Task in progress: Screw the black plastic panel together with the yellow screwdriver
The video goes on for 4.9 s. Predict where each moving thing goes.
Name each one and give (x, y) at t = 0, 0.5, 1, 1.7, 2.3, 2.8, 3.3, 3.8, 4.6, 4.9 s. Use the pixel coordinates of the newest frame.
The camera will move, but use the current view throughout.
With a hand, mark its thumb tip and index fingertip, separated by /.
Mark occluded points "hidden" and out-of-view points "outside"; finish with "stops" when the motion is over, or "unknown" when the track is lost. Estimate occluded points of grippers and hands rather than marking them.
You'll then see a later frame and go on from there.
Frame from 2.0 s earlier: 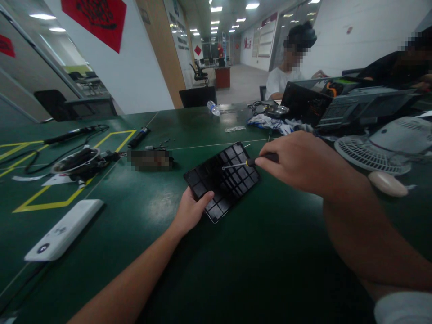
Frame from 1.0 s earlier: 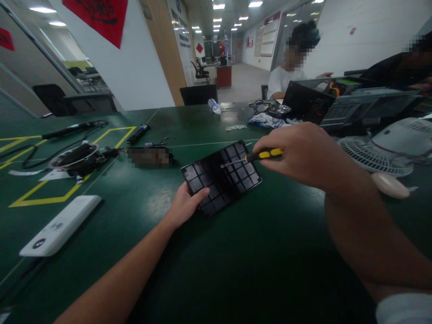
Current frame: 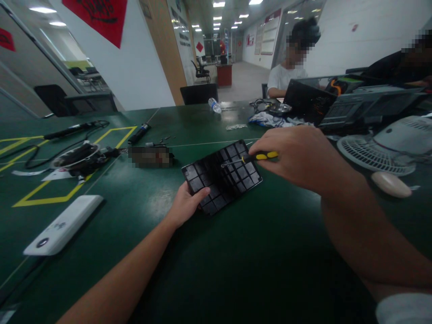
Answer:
yellow and black screwdriver: (250, 158) (253, 162) (259, 155) (251, 156) (250, 157) (254, 161) (257, 155) (251, 156) stops
right hand: (259, 158)/(250, 158) (261, 154)/(268, 162) (266, 155)/(260, 152) (258, 159)/(253, 157) (259, 158)/(253, 156) (259, 166)/(264, 158) (266, 157)/(260, 153) (259, 158)/(255, 155) stops

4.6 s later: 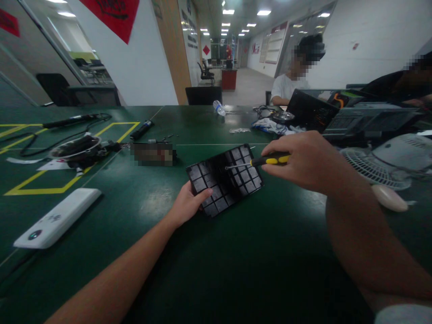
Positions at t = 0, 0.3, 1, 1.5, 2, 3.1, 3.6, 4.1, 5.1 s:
yellow and black screwdriver: (258, 161) (258, 161) (257, 159) (257, 160) (257, 161) (257, 166) (260, 159) (268, 153) (258, 163)
left hand: (214, 190)/(210, 182) (213, 190)/(210, 181) (213, 191)/(209, 183) (214, 190)/(209, 184) (213, 190)/(209, 183) (214, 189)/(209, 182) (212, 187)/(206, 176) (203, 178)/(201, 173) (209, 185)/(201, 172)
right hand: (266, 163)/(262, 162) (266, 162)/(263, 161) (269, 159)/(259, 159) (268, 162)/(259, 161) (267, 162)/(258, 161) (267, 164)/(273, 169) (269, 162)/(268, 160) (276, 155)/(267, 157) (266, 163)/(260, 162)

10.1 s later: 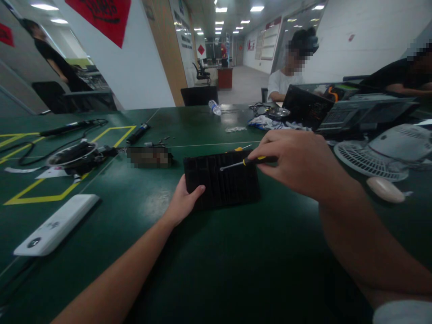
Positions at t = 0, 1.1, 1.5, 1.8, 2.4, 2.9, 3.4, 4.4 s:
right hand: (260, 161)/(251, 161) (258, 162)/(250, 162) (258, 164)/(260, 167) (258, 158)/(254, 159) (258, 161)/(253, 166) (257, 163)/(251, 169) (260, 169)/(249, 166) (266, 164)/(260, 162)

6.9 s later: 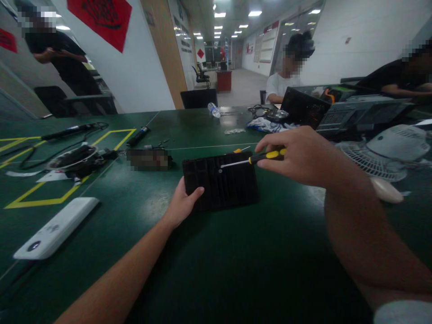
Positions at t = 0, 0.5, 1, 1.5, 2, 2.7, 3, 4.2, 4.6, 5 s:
yellow and black screwdriver: (253, 159) (248, 160) (247, 162) (247, 166) (251, 165) (250, 165) (249, 164) (247, 167) (248, 169) (252, 157)
right hand: (261, 161)/(257, 157) (258, 160)/(250, 161) (257, 161)/(248, 164) (257, 166)/(253, 164) (266, 167)/(259, 160) (259, 163)/(253, 163) (257, 163)/(252, 164) (256, 167)/(255, 165) (253, 169)/(254, 168) (264, 161)/(258, 156)

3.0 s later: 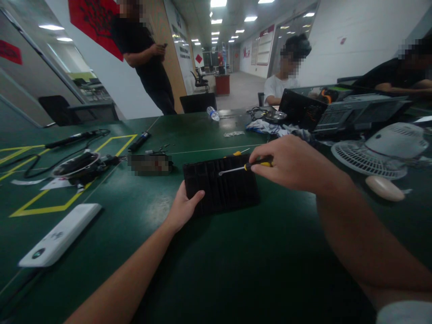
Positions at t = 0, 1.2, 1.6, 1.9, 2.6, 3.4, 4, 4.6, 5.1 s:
right hand: (256, 165)/(252, 167) (255, 169)/(254, 167) (252, 171)/(254, 170) (262, 163)/(257, 158) (259, 161)/(251, 161) (259, 168)/(252, 165) (259, 164)/(251, 160) (260, 163)/(250, 161) (257, 165)/(249, 163)

